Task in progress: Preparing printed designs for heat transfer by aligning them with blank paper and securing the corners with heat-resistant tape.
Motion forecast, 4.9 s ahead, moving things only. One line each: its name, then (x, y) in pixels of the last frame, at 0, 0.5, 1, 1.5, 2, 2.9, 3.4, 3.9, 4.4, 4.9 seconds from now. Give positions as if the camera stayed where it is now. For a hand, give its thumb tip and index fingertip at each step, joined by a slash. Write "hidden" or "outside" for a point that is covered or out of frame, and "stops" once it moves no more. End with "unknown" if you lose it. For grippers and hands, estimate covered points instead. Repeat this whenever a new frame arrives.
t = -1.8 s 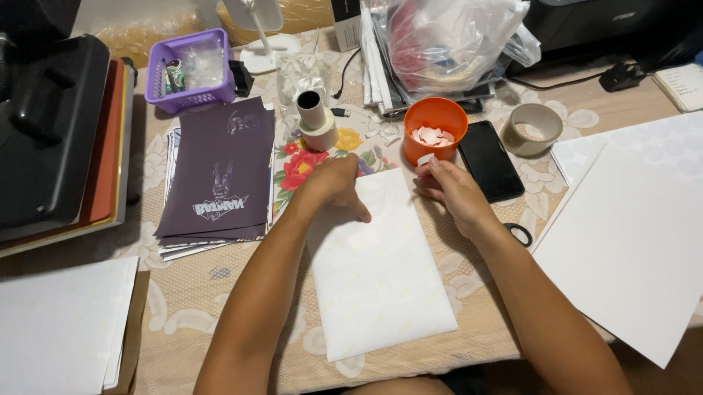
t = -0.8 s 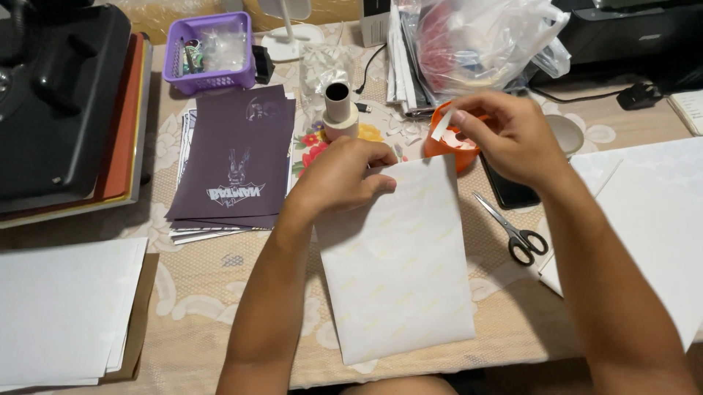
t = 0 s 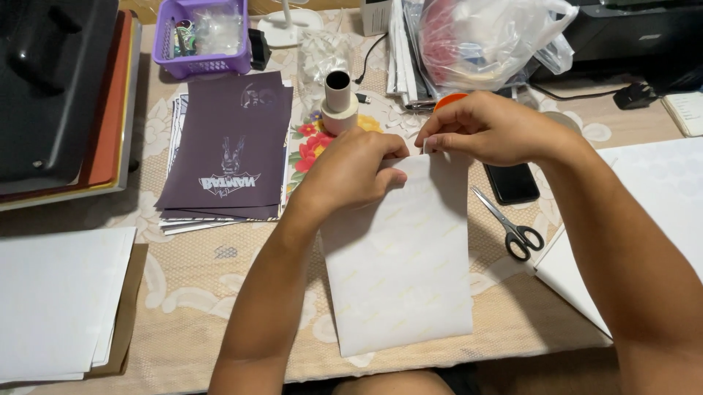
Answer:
white paper sheets held together: (400, 252) (401, 252) (400, 252) (397, 253) (398, 252) (400, 246) (403, 240) (401, 242) (395, 237) (314, 192)
left hand: (402, 179)/(402, 163) (402, 178)/(403, 162) (400, 178)/(402, 161) (399, 175)/(402, 160) (402, 176)/(402, 159) (364, 174)/(370, 159) (364, 173)/(364, 149) (360, 168)/(362, 160) (359, 173)/(363, 168) (216, 199)/(215, 192)
right hand: (433, 139)/(418, 141) (433, 144)/(420, 146) (429, 127)/(419, 131) (427, 156)/(417, 137) (425, 174)/(413, 132) (435, 164)/(422, 124) (427, 153)/(429, 121) (468, 125)/(461, 111) (452, 137)/(443, 132) (468, 128)/(460, 136)

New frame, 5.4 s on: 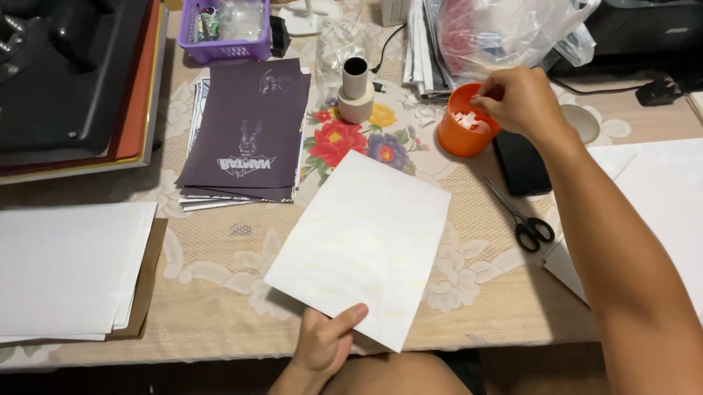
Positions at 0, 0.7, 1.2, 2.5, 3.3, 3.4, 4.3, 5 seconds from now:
white paper sheets held together: (365, 246) (380, 252) (394, 246) (401, 243) (401, 251) (401, 250) (410, 250) (410, 250)
small white tape strip: hidden (459, 213) hidden hidden (432, 165) (428, 166) (455, 181) (447, 182)
left hand: (364, 308)/(354, 268) (381, 348)/(381, 291) (397, 332)/(397, 293) (347, 175)/(340, 159) (349, 181)/(348, 162) (350, 179)/(348, 161) (452, 187)/(450, 181) (446, 186)/(442, 186)
right hand: (475, 101)/(481, 104) (456, 205)/(454, 205) (438, 220)/(431, 212) (453, 211)/(450, 213) (435, 171)/(430, 151) (432, 170)/(428, 151) (449, 172)/(456, 179) (444, 172)/(452, 186)

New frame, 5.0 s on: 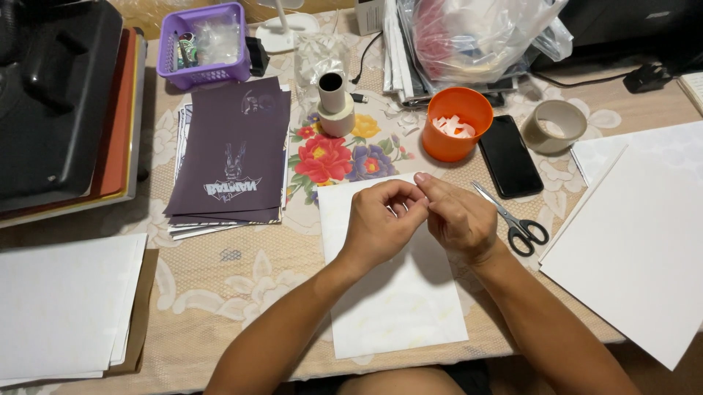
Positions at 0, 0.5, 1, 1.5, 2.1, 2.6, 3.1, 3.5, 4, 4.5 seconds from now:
white paper sheets held together: (392, 272) (392, 272) (392, 272) (392, 272) (392, 272) (394, 265) (390, 267) (391, 264) (394, 263) (393, 249)
small white tape strip: (425, 199) (413, 189) (416, 197) (421, 190) (402, 207) (456, 158) (472, 148) (455, 157) (448, 169) (468, 158)
left hand: (426, 201)/(422, 202) (410, 200)/(409, 202) (415, 198)/(411, 198) (410, 202)/(405, 205) (397, 113)/(400, 114) (364, 199)/(352, 181) (358, 229)/(349, 187) (358, 232)/(351, 186) (364, 225)/(357, 180) (341, 181)/(339, 166)
right hand: (418, 191)/(428, 205) (416, 189)/(421, 193) (414, 203)/(417, 190) (439, 187)/(435, 183) (411, 195)/(411, 204) (464, 150)/(439, 171) (470, 150)/(436, 171) (454, 160)/(422, 175) (454, 168)/(425, 182) (467, 156)/(435, 171)

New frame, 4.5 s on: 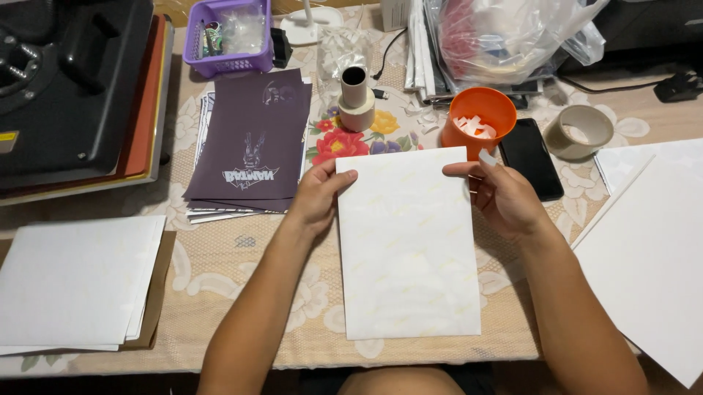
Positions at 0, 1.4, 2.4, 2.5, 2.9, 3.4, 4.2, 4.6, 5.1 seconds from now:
small white tape strip: (487, 158) (384, 140) (386, 140) (386, 141) (383, 140) (381, 147) (383, 151) hidden hidden
left hand: (358, 174)/(356, 160) (366, 166)/(368, 153) stops
right hand: (487, 156)/(452, 169) (388, 128)/(388, 128) (389, 136)/(375, 129) (389, 136)/(375, 129) (384, 127)/(375, 130) (382, 149)/(375, 130) (387, 168)/(375, 136) (386, 163)/(376, 144) (385, 167)/(372, 151)

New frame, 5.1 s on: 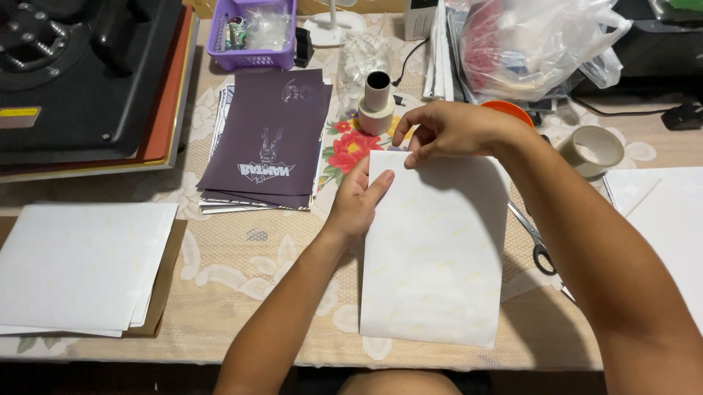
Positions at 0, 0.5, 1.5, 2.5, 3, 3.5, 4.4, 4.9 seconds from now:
white paper sheets held together: (433, 247) (432, 244) (429, 243) (403, 255) (403, 257) (402, 258) (408, 260) (408, 260)
small white tape strip: hidden hidden hidden hidden hidden (492, 124) (425, 202) (420, 206)
left hand: (395, 166)/(398, 155) (396, 170)/(396, 159) (390, 171)/(394, 159) (363, 191)/(349, 167) (354, 185)/(345, 168) (350, 182)/(340, 164) (425, 210)/(423, 208) (417, 212)/(415, 212)
right hand: (411, 167)/(398, 151) (413, 160)/(403, 141) (416, 153)/(399, 135) (500, 141)/(487, 132) (499, 141)/(493, 133) (514, 117)/(506, 109) (424, 200)/(422, 199) (422, 212)/(421, 201)

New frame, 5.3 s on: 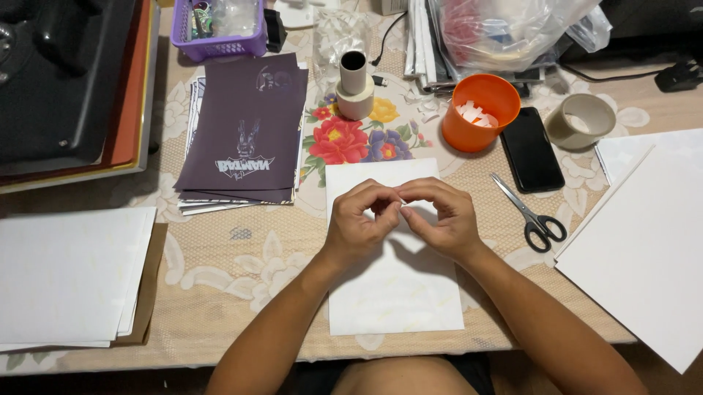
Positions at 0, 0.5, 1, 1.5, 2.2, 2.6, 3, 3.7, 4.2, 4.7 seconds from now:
small white tape strip: (401, 201) (418, 174) (442, 169) (477, 140) (472, 142) (456, 151) (465, 149) (476, 135) (424, 120) (422, 133)
left hand: (400, 203)/(400, 202) (390, 199)/(388, 203) (410, 98)/(417, 97) (405, 174)/(393, 150) (394, 202)/(393, 162) (398, 203)/(399, 158) (408, 201)/(403, 158) (398, 167)/(394, 158) (407, 169)/(402, 156) (406, 165)/(403, 156)
right hand: (399, 208)/(397, 195) (437, 172)/(431, 166) (456, 158)/(439, 179) (489, 137)/(452, 156) (476, 142)/(432, 161) (464, 148)/(429, 169) (472, 148)/(433, 166) (479, 133)/(452, 147) (430, 125)/(416, 121) (434, 144)/(411, 135)

